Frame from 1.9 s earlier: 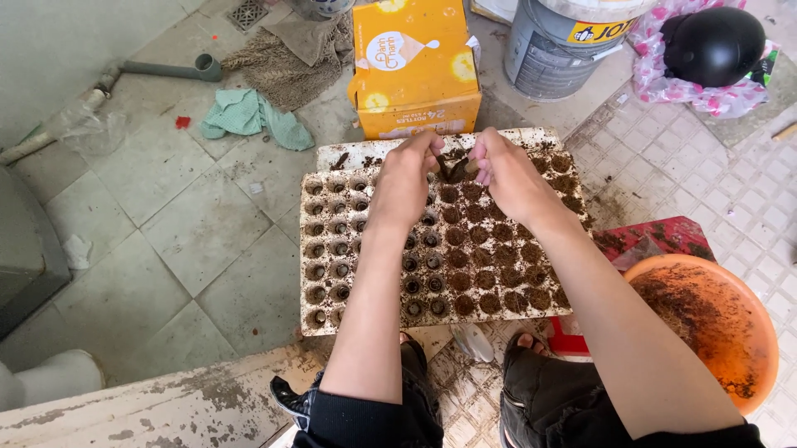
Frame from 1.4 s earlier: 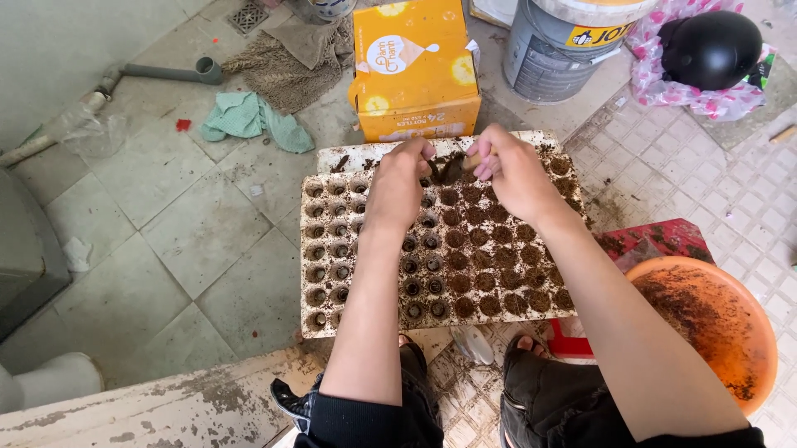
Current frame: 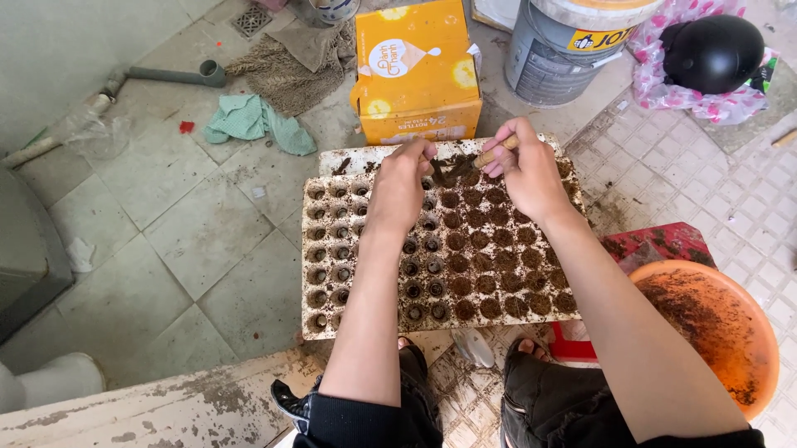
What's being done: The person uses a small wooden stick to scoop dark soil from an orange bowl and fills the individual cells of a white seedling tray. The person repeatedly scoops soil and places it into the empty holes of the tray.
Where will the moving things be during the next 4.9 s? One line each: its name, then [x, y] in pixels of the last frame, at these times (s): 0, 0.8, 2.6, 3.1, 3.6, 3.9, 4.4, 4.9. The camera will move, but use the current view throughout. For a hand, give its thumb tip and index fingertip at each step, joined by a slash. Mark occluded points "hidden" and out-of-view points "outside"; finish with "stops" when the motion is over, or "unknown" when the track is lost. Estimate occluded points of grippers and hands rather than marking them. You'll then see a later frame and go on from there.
mini trowel with wide dark blade and wooden handle: [479, 162] [477, 158] hidden [488, 173] [479, 174] [479, 173] [476, 178] [473, 177]

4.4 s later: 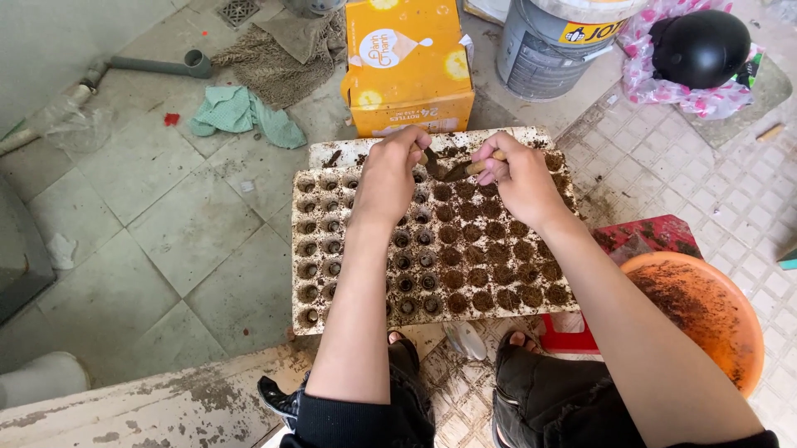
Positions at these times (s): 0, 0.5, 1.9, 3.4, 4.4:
left hand: [416, 157]/[431, 150] [415, 172]/[432, 165] stops
right hand: [491, 164]/[479, 164] [491, 169]/[475, 170] [479, 165]/[470, 165] [482, 178]/[466, 169] [485, 168]/[479, 144]

